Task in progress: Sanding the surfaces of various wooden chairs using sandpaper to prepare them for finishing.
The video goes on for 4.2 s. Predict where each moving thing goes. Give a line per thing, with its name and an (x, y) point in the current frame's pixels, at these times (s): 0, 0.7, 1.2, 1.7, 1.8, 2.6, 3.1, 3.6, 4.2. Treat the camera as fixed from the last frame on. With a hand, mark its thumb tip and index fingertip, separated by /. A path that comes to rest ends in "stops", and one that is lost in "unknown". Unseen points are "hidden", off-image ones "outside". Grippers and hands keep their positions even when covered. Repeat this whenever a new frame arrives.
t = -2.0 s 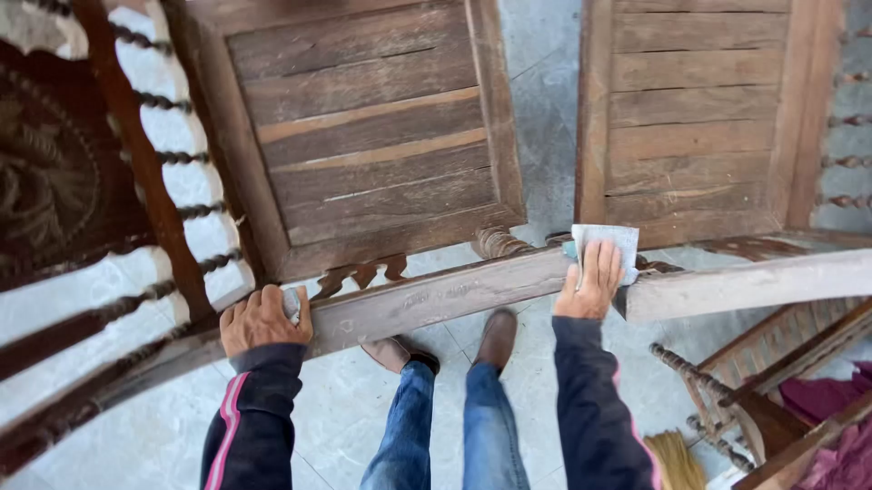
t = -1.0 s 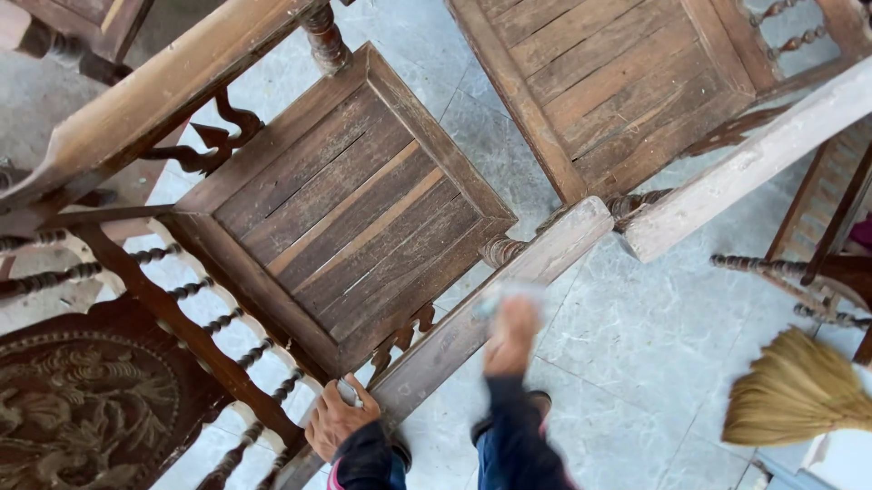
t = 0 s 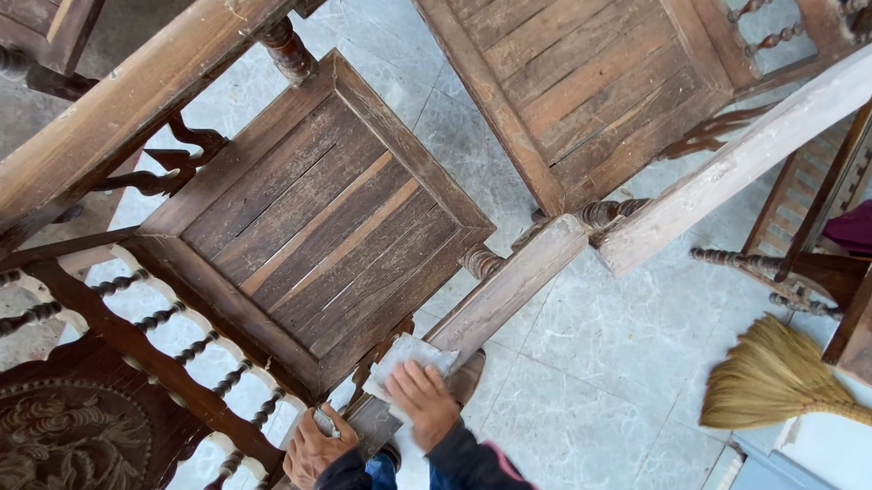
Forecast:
folded whitish sandpaper with teal backing: (409, 370) (465, 300) (433, 325) (373, 379) (451, 292) (440, 302) (516, 239) (544, 257) (507, 244)
gray piece of sandpaper: (324, 422) (327, 418) (318, 418) (317, 417) (316, 416) (312, 416) (306, 417) (304, 423) (300, 426)
left hand: (328, 403)/(310, 409) (324, 403)/(308, 408) (317, 404)/(301, 409) (314, 401)/(298, 407) (313, 401)/(298, 406) (307, 401)/(293, 406) (303, 403)/(287, 409) (302, 407)/(286, 411) (301, 417)/(279, 416)
right hand: (410, 384)/(395, 364) (463, 312)/(458, 298) (433, 337)/(430, 324) (373, 386)/(379, 380) (450, 310)/(451, 298) (423, 317)/(429, 311) (500, 269)/(505, 247) (533, 265)/(559, 245) (489, 270)/(495, 238)

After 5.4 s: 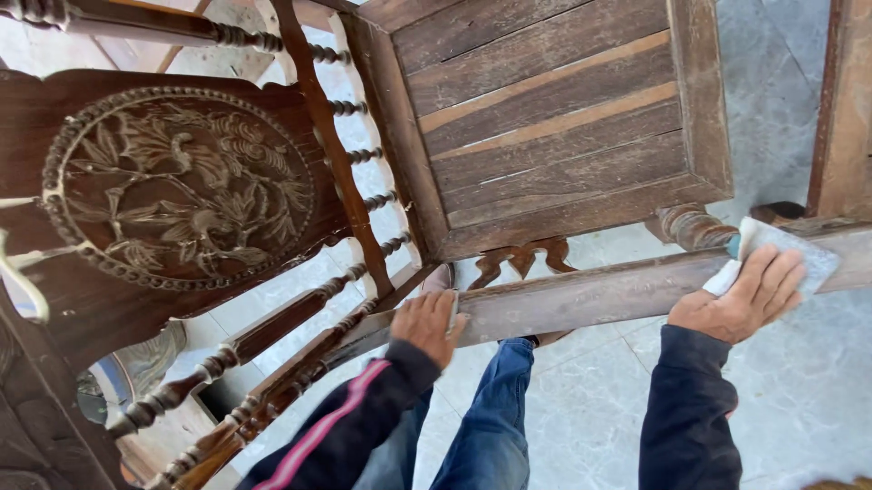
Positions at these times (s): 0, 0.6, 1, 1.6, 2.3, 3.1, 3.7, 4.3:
folded whitish sandpaper with teal backing: (779, 263) (775, 251) (767, 241) (782, 248) (785, 257) (781, 251) (765, 250) (781, 275)
gray piece of sandpaper: (451, 313) (472, 320) (388, 337) (384, 326) (532, 297) (576, 301) (490, 312) (396, 337)
left hand: (469, 311)/(457, 289) (474, 318)/(461, 303) (376, 359)/(370, 331) (402, 326)/(388, 309) (546, 335)/(581, 305) (598, 305)/(582, 268) (504, 319)/(485, 295) (409, 354)/(395, 331)
right hand: (731, 272)/(766, 244) (728, 276)/(760, 242) (735, 268)/(763, 232) (728, 271)/(773, 232) (735, 263)/(773, 239) (729, 271)/(766, 238) (718, 269)/(756, 238) (725, 295)/(767, 260)

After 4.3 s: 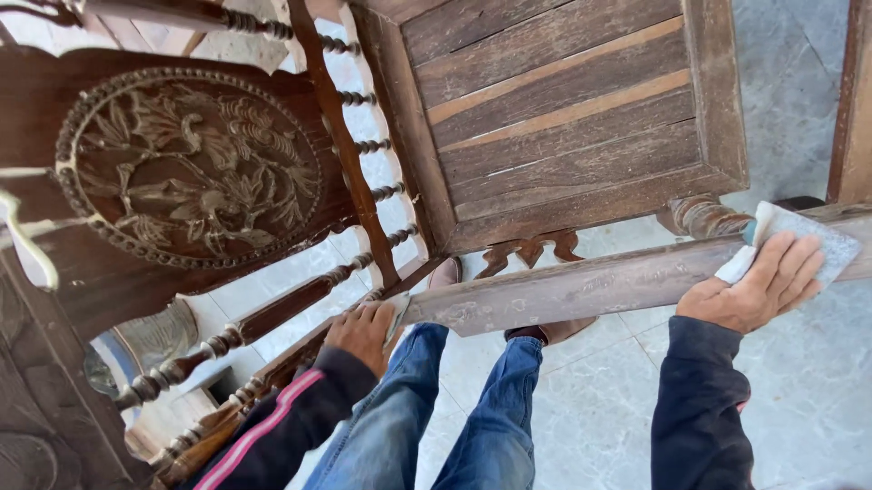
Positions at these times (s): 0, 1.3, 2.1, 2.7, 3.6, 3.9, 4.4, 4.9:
folded whitish sandpaper with teal backing: (800, 246) outside (623, 272) (775, 257) (570, 275) outside (737, 346) outside
gray piece of sandpaper: (395, 313) (500, 279) (497, 275) (483, 270) (483, 274) (480, 277) (440, 266) (237, 374)
left hand: (408, 330)/(395, 309) (515, 268)/(496, 270) (508, 264)/(491, 263) (494, 258)/(476, 256) (492, 264)/(475, 263) (487, 265)/(472, 259) (428, 275)/(429, 259) (198, 403)/(220, 371)
right hand: (739, 269)/(785, 231) (844, 323)/outside (587, 287)/(607, 259) (721, 274)/(718, 256) (574, 281)/(573, 259) (824, 242)/(841, 223) unknown

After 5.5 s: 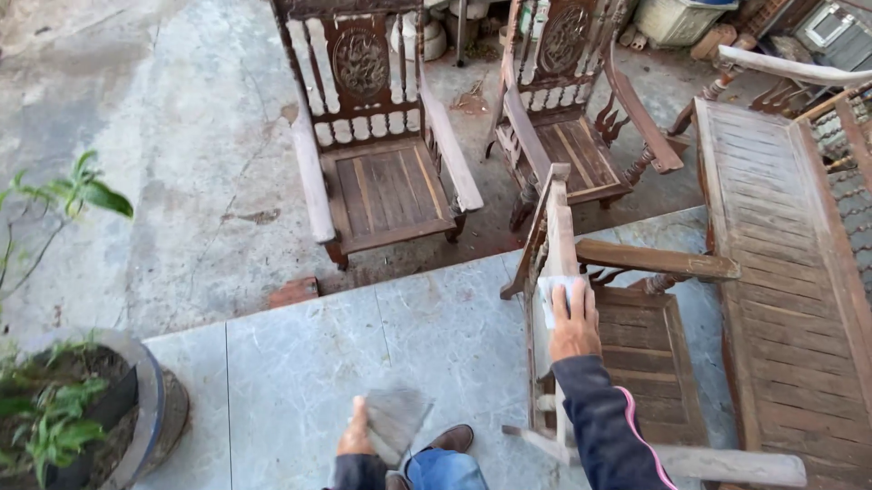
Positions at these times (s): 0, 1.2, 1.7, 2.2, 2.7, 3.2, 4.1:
folded whitish sandpaper with teal backing: (561, 295) outside outside outside outside outside outside
gray piece of sandpaper: (396, 419) (661, 453) outside outside outside outside outside
left hand: (361, 410)/(370, 398) outside/(677, 473) outside outside outside outside outside
right hand: (561, 327)/(558, 291) outside outside outside outside outside outside

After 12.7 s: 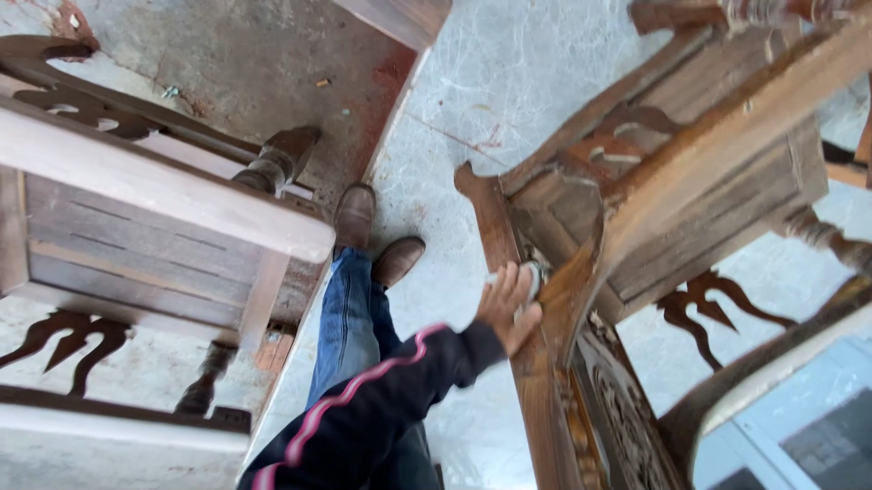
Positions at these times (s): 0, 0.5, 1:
gray piece of sandpaper: (525, 280) (573, 379) outside
left hand: (538, 315)/(525, 271) (594, 443)/(600, 394) outside

